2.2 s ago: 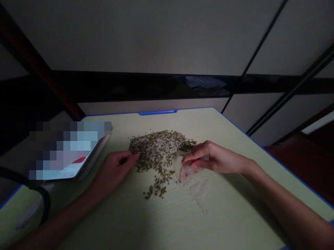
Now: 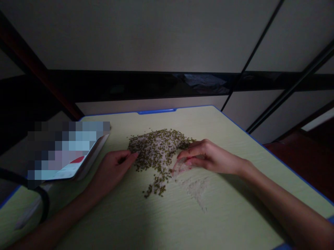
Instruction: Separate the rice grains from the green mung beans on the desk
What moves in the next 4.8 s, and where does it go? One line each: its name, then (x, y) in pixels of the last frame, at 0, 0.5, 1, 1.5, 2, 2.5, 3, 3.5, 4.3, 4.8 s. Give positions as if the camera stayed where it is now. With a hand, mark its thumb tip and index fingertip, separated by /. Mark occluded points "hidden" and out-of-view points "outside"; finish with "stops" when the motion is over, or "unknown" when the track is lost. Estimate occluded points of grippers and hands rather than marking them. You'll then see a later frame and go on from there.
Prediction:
clear pink plastic protractor: (182, 166) (185, 171) (184, 166) (181, 163) (180, 162) (181, 167) (181, 174) (179, 166) (180, 169) (180, 166)

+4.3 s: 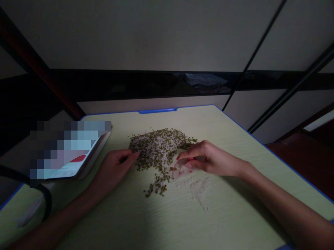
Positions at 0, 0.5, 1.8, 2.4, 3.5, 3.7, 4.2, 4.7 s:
clear pink plastic protractor: (182, 169) (181, 165) (179, 173) (177, 180) (200, 197) (206, 203) (196, 179) (204, 165)
small pile of white rice grains: (199, 189) (199, 189) (199, 189) (199, 189) (204, 196) (209, 198) stops
right hand: (187, 166)/(175, 165) (186, 165)/(175, 165) (182, 170)/(171, 170) (181, 177)/(169, 182) (204, 191)/(202, 204) (212, 192)/(213, 209) (202, 177)/(200, 179) (203, 168)/(198, 162)

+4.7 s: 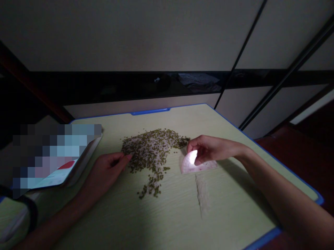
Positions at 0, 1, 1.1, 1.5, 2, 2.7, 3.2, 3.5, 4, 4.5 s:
clear pink plastic protractor: (196, 163) (189, 190) (192, 200) (185, 188) (186, 163) (190, 163) (190, 163) (192, 162) (188, 154) (188, 155)
small pile of white rice grains: (201, 194) (201, 194) (207, 206) (210, 212) stops
right hand: (195, 166)/(191, 160) (194, 189)/(181, 188) (195, 193)/(181, 194) (190, 187)/(178, 183) (184, 163)/(176, 158) (185, 162)/(183, 155) (186, 160)/(185, 152) (187, 157)/(187, 148) (185, 153)/(179, 147) (183, 155)/(177, 149)

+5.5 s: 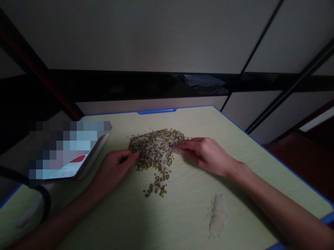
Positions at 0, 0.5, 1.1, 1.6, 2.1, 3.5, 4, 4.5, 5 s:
clear pink plastic protractor: (182, 149) (187, 151) (188, 172) (198, 166) (201, 163) (178, 160) (178, 160) (179, 162) (180, 166)
right hand: (189, 153)/(175, 150) (193, 152)/(181, 150) (193, 174)/(181, 171) (199, 165)/(192, 164) (198, 162)/(194, 158) (188, 158)/(174, 160) (188, 157)/(175, 162) (188, 160)/(177, 165) (188, 162)/(180, 168)

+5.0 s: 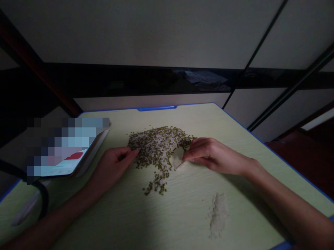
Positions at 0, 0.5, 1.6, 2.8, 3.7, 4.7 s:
clear pink plastic protractor: (181, 164) (180, 164) (181, 168) (190, 165) (189, 164) (187, 164)
right hand: (189, 160)/(180, 167) (188, 160)/(178, 167) (188, 166)/(177, 173) (192, 164)/(181, 165) (190, 162)/(178, 159) (187, 163)/(176, 158)

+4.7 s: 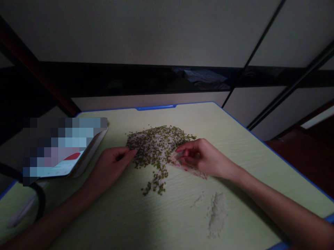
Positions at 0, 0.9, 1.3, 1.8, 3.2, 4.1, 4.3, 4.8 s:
clear pink plastic protractor: (186, 164) (181, 161) (180, 160) (170, 158) (178, 173) (183, 169) (175, 160) (170, 168)
right hand: (186, 162)/(175, 158) (183, 162)/(172, 161) (182, 162)/(173, 158) (180, 159)/(164, 160) (190, 167)/(175, 178) (187, 166)/(177, 170) (185, 160)/(177, 161) (180, 169)/(174, 171)

